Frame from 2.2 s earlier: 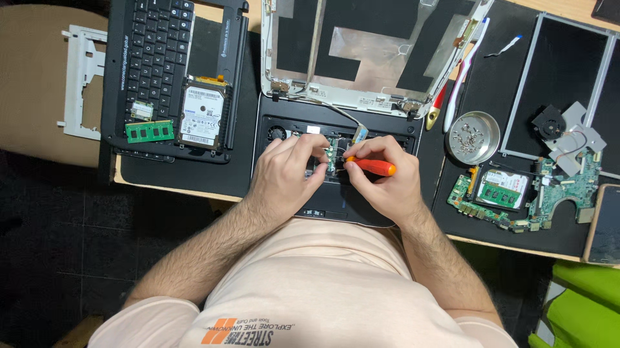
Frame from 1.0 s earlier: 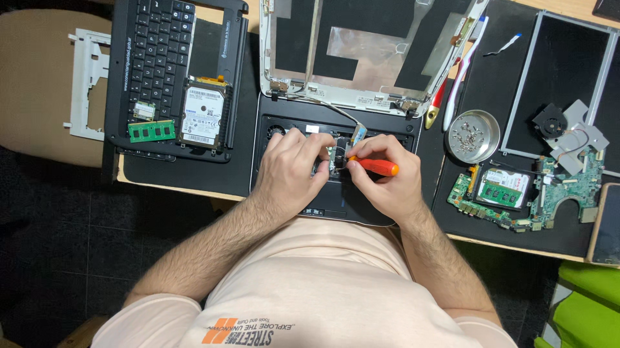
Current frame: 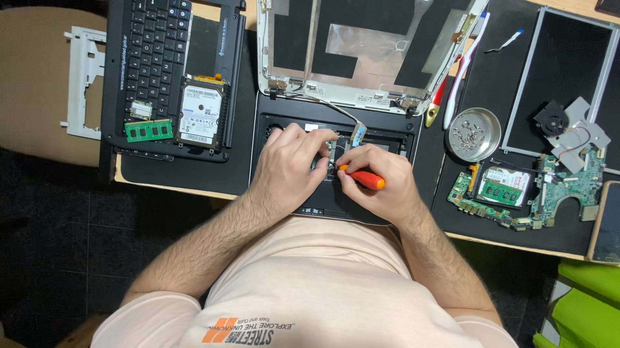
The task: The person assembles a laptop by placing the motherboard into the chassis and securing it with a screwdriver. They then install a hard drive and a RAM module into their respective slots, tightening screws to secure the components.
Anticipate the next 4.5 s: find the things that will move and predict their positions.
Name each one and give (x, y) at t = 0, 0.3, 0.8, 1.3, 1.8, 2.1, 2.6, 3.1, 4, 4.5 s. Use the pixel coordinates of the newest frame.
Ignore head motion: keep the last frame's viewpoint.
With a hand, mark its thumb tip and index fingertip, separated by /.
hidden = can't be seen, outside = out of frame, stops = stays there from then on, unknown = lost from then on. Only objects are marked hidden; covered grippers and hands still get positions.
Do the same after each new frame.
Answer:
left hand: (321, 157)/(335, 136) (330, 181)/(323, 171) (335, 200)/(324, 165) (339, 212)/(327, 167) (339, 213)/(326, 169) (339, 213)/(328, 171) (339, 211)/(329, 167) (338, 209)/(331, 169) stops
right hand: (340, 175)/(346, 172) (339, 175)/(346, 170) (342, 169)/(350, 168) (343, 166)/(352, 167) (348, 162)/(357, 162) (345, 164)/(354, 162) (341, 169)/(348, 165) stops

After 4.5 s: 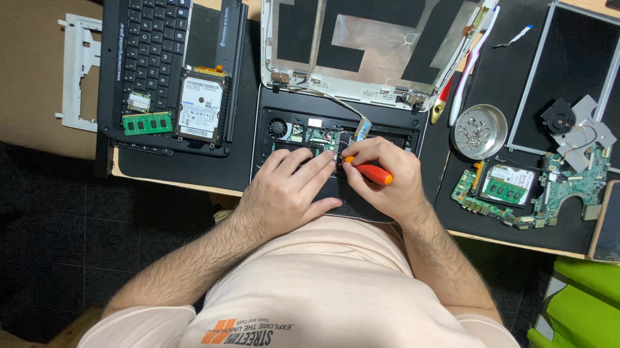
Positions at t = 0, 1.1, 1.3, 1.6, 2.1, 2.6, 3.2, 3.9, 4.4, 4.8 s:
left hand: (341, 203)/(333, 163) (334, 206)/(331, 170) (336, 208)/(333, 170) (337, 209)/(334, 168) (338, 213)/(334, 169) (339, 213)/(333, 169) (337, 215)/(335, 172) (338, 214)/(336, 165) (339, 217)/(338, 168) (335, 219)/(333, 169)

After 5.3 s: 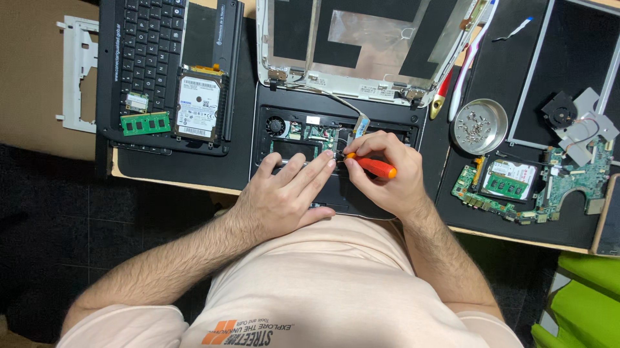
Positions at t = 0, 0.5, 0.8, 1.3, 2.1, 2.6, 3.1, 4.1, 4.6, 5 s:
orange-handled screwdriver: (371, 165) (371, 164) (370, 162) (368, 161) (369, 156) (374, 156) (375, 156) (375, 154) (378, 157) (436, 155)
left hand: (336, 215)/(331, 163) (337, 212)/(333, 160) (336, 212)/(333, 160) (337, 210)/(334, 160) (336, 209)/(333, 159) (337, 208)/(334, 160) (337, 212)/(332, 161) (336, 213)/(333, 165) (337, 213)/(329, 164) (306, 179)/(308, 176)
right hand: (347, 160)/(358, 151) (348, 159)/(360, 149) (346, 159)/(358, 149) (345, 157)/(354, 154) (346, 152)/(356, 148) (348, 151)/(360, 149) (350, 151)/(362, 149) (348, 149)/(361, 146) (349, 150)/(363, 148) (404, 147)/(443, 124)

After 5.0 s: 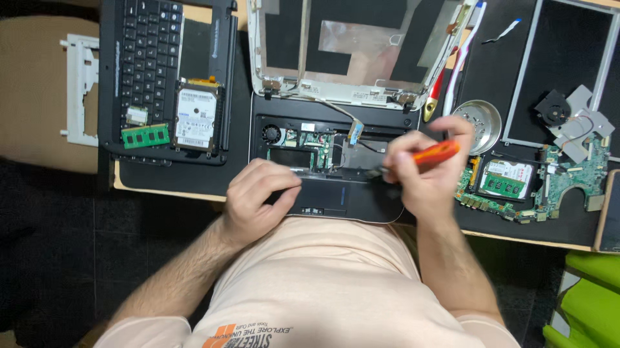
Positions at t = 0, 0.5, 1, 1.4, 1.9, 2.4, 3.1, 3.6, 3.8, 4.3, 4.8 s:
left hand: (302, 185)/(303, 182) (291, 184)/(283, 195) (294, 183)/(279, 197) (285, 195)/(284, 198) (249, 206)/(246, 196) (253, 187)/(248, 183) (250, 184)/(253, 140) (274, 173)/(254, 133) (281, 172)/(255, 134) (303, 173)/(264, 127) (309, 170)/(272, 123)
right hand: (396, 150)/(434, 126) (419, 173)/(429, 136) (419, 170)/(418, 160) (372, 194)/(371, 192) (361, 204)/(362, 203) (360, 204)/(359, 205) (359, 204)/(358, 205) (357, 206)/(356, 205) stops

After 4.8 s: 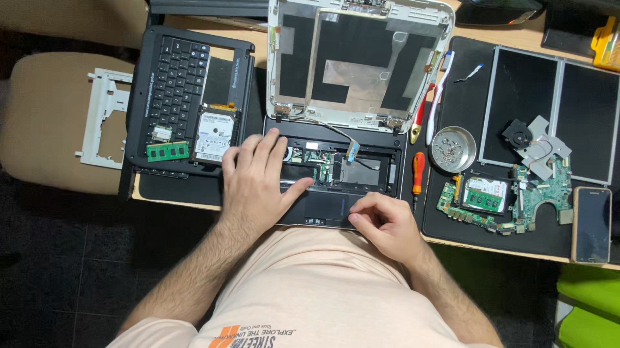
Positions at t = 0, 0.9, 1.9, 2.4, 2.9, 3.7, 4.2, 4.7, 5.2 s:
Samsung hard drive in black caddy: (214, 135) (214, 135) (214, 135) (214, 135) (214, 135) (269, 162) (362, 208) (391, 202) (380, 206)
left hand: (313, 180)/(282, 140) (331, 195)/(310, 144) (257, 193)/(257, 179) (256, 182)/(259, 173) (252, 156)/(220, 158) (280, 181)/(250, 142) (346, 214)/(346, 185) (347, 153)/(352, 152) (349, 120)/(348, 123)
right hand: (353, 214)/(351, 212) (337, 191)/(357, 147) (393, 219)/(394, 211) (387, 222)/(392, 215) (366, 213)/(374, 229) (337, 219)/(328, 211) (373, 198)/(382, 175) (377, 217)/(396, 171) (370, 228)/(388, 170)

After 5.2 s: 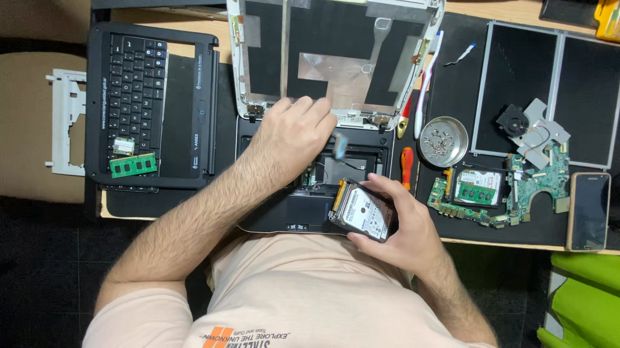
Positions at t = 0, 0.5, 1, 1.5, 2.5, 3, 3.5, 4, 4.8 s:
Samsung hard drive in black caddy: (364, 212) (361, 211) (359, 210) (356, 209) (355, 209) (351, 203) (350, 212) (364, 197) (351, 177)
display cable with blue-taped connector: (340, 145) (346, 138) (348, 139) (348, 128) (343, 136) stops
left hand: (327, 119)/(326, 123) (325, 114)/(326, 114) (334, 121)/(337, 119) (337, 117)/(340, 116) (335, 114)/(336, 97) (314, 200)/(310, 192) (322, 222)/(322, 218) (309, 186)/(307, 184) (300, 186)/(295, 185)
right hand: (354, 235)/(371, 173) (352, 231)/(363, 175) (351, 231)/(360, 177) (348, 229)/(357, 175) (346, 230)/(354, 177) (341, 222)/(345, 190) (339, 231)/(337, 209) (366, 215)/(364, 191) (358, 196)/(349, 179)

